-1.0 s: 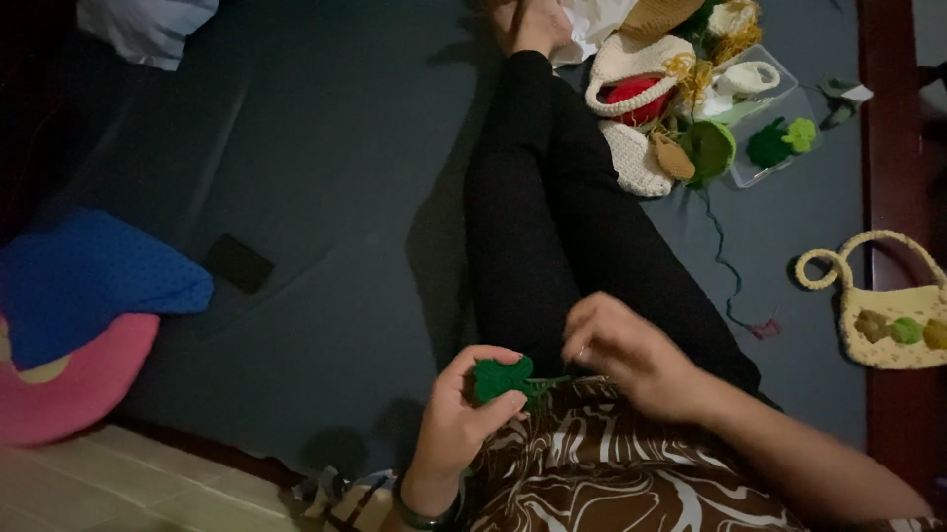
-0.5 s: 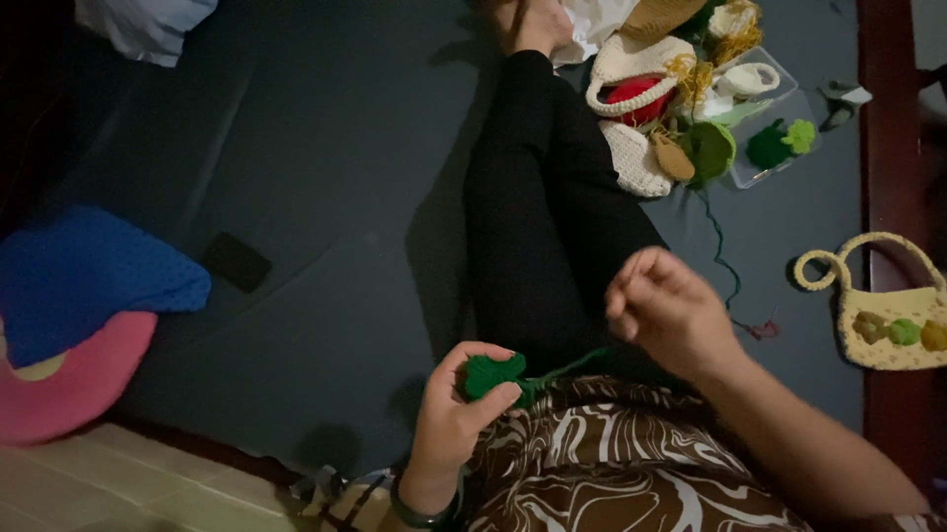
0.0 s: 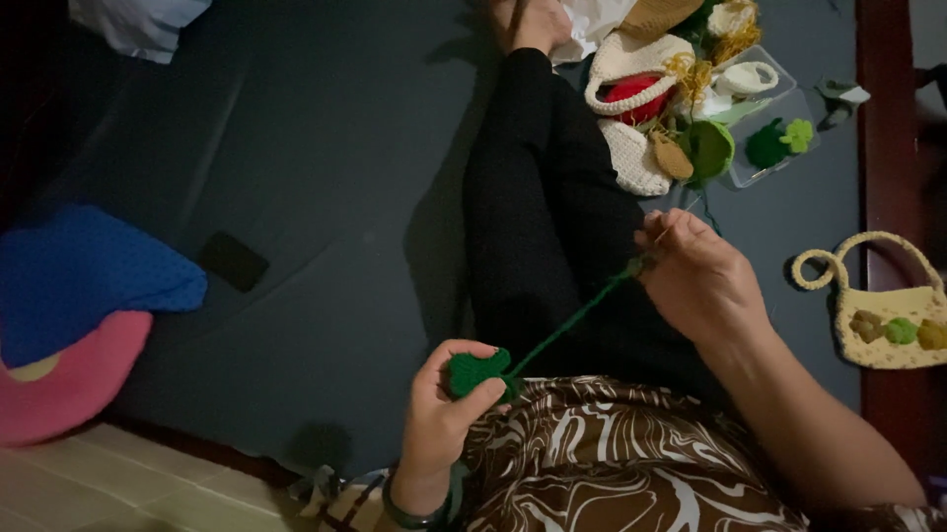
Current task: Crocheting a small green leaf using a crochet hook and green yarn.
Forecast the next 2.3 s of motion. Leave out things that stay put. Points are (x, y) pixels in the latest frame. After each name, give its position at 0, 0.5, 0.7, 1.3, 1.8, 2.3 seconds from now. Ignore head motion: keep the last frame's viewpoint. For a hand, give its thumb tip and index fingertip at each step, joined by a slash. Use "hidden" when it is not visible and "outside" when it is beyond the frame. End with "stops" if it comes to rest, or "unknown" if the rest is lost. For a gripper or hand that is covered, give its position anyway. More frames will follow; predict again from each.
small green crocheted leaf: (479, 372) (479, 374) (479, 372) (479, 372) (502, 376) (528, 410)
thin metal yarn needle: (675, 222) (671, 223) (668, 224) (671, 226) (668, 183) (603, 188)
left hand: (502, 384)/(494, 355) (501, 384)/(494, 356) (502, 384)/(494, 355) (502, 385)/(495, 355) (520, 395)/(518, 353) (540, 426)/(565, 392)
right hand: (677, 226)/(673, 226) (676, 226)/(669, 225) (677, 225)/(671, 226) (671, 229)/(671, 234) (675, 186)/(678, 197) (600, 199)/(603, 202)

